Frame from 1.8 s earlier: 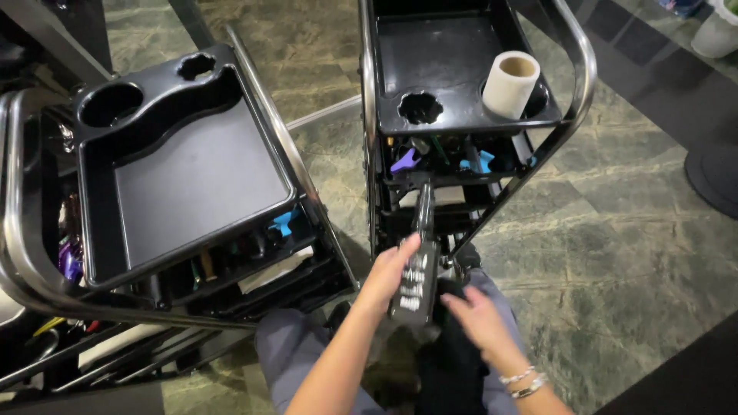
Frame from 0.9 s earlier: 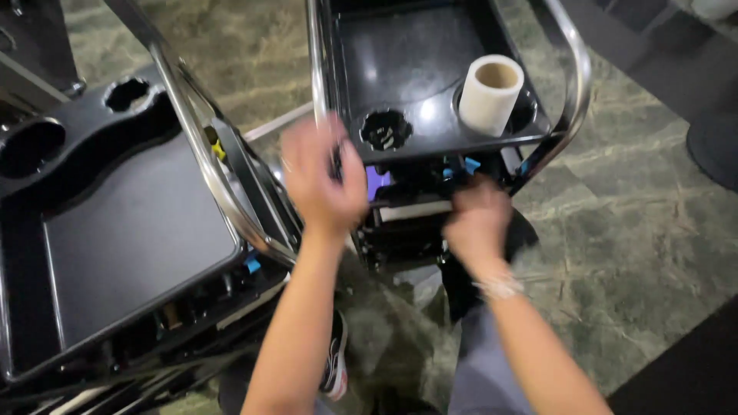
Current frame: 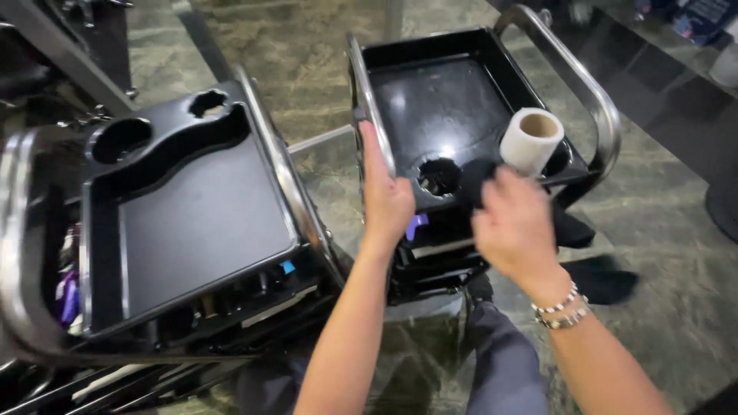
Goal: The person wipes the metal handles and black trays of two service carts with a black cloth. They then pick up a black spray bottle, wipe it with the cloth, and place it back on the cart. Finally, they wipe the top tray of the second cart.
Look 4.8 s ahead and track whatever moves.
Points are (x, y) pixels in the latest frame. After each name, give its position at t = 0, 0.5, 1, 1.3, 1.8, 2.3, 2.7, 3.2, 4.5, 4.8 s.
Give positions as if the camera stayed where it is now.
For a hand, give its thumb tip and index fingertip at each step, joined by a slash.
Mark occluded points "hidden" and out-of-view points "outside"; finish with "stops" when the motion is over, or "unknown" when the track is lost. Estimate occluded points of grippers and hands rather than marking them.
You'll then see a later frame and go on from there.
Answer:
black cloth: (542, 221) (463, 216) (468, 222) (461, 230) (453, 239) (454, 249) (445, 240) (465, 238) (455, 256) (462, 274)
black service cart with metal handles: (461, 133) (450, 128) (451, 127) (447, 127) (448, 132) (446, 135) (450, 133) (449, 132) (439, 137) (435, 142)
left hand: (397, 186)/(368, 124) (398, 196)/(365, 130) (396, 202)/(362, 133) (395, 204)/(360, 136) (396, 208)/(360, 141) (396, 211)/(355, 143) (394, 218)/(354, 144) (391, 217)/(345, 145) (392, 231)/(344, 149) (382, 220)/(340, 153)
right hand: (493, 200)/(493, 174) (463, 186)/(466, 168) (446, 177)/(448, 161) (419, 191)/(420, 176) (425, 185)/(426, 169) (407, 210)/(402, 190) (435, 193)/(441, 172) (405, 209)/(398, 186) (428, 243)/(436, 204) (447, 239)/(436, 220)

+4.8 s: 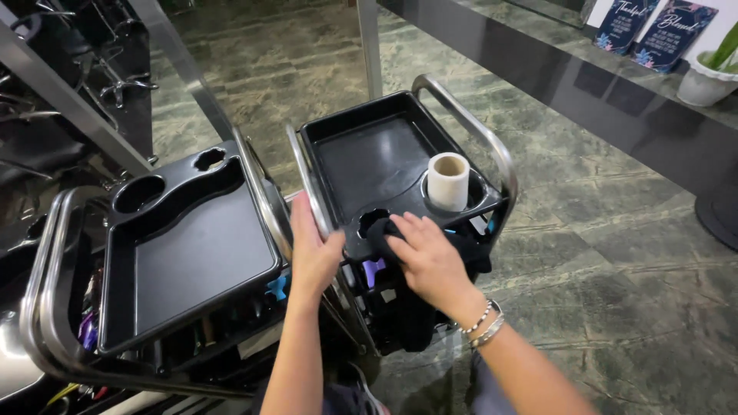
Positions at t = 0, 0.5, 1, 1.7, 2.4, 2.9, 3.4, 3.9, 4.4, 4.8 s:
black cloth: (415, 282) (411, 307) (410, 295) (406, 294) (435, 260) (449, 252) (459, 255) (470, 235) (471, 232) (478, 229)
white paper roll: (447, 181) (442, 163) (300, 134) (211, 239) (201, 246) stops
black service cart with metal handles: (390, 175) (387, 176) (387, 176) (387, 176) (387, 176) (387, 176) (375, 182) stops
left hand: (340, 239)/(302, 188) (461, 182)/(459, 142) (283, 139)/(261, 87) (216, 255)/(194, 218) (397, 368)/(405, 356) unknown
right hand: (400, 253)/(388, 238) (400, 255)/(390, 243) (397, 259)/(382, 242) (392, 260)/(378, 241) (437, 241)/(430, 217) (458, 235)/(454, 206) (470, 186)/(481, 155) (421, 189)/(428, 181) (422, 175)/(446, 159) (412, 178)/(408, 173)

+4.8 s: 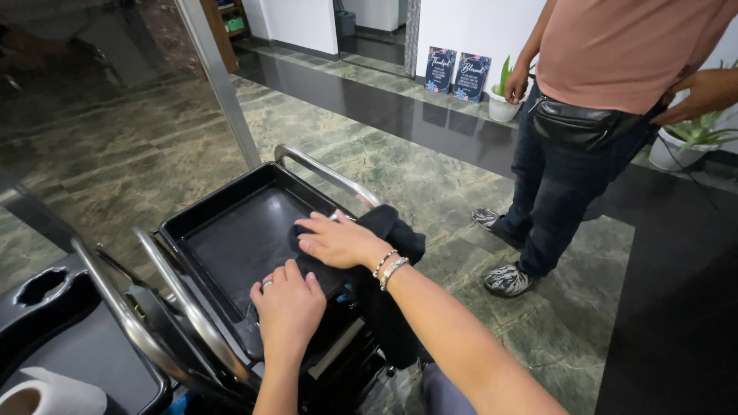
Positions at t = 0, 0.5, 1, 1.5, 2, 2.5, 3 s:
black cloth: (378, 271) (379, 261) (367, 280) (353, 272) stops
left hand: (309, 278)/(293, 268) (311, 275)/(299, 271) (311, 280)/(287, 267) (305, 278)/(302, 255) (305, 277)/(297, 263) (306, 277)/(296, 270) (302, 275)/(293, 260)
right hand: (303, 243)/(298, 238) (298, 252)/(299, 246) (298, 239)/(301, 235) (289, 225)/(295, 227) (293, 227)/(297, 235) (294, 234)/(297, 238) (294, 234)/(296, 239)

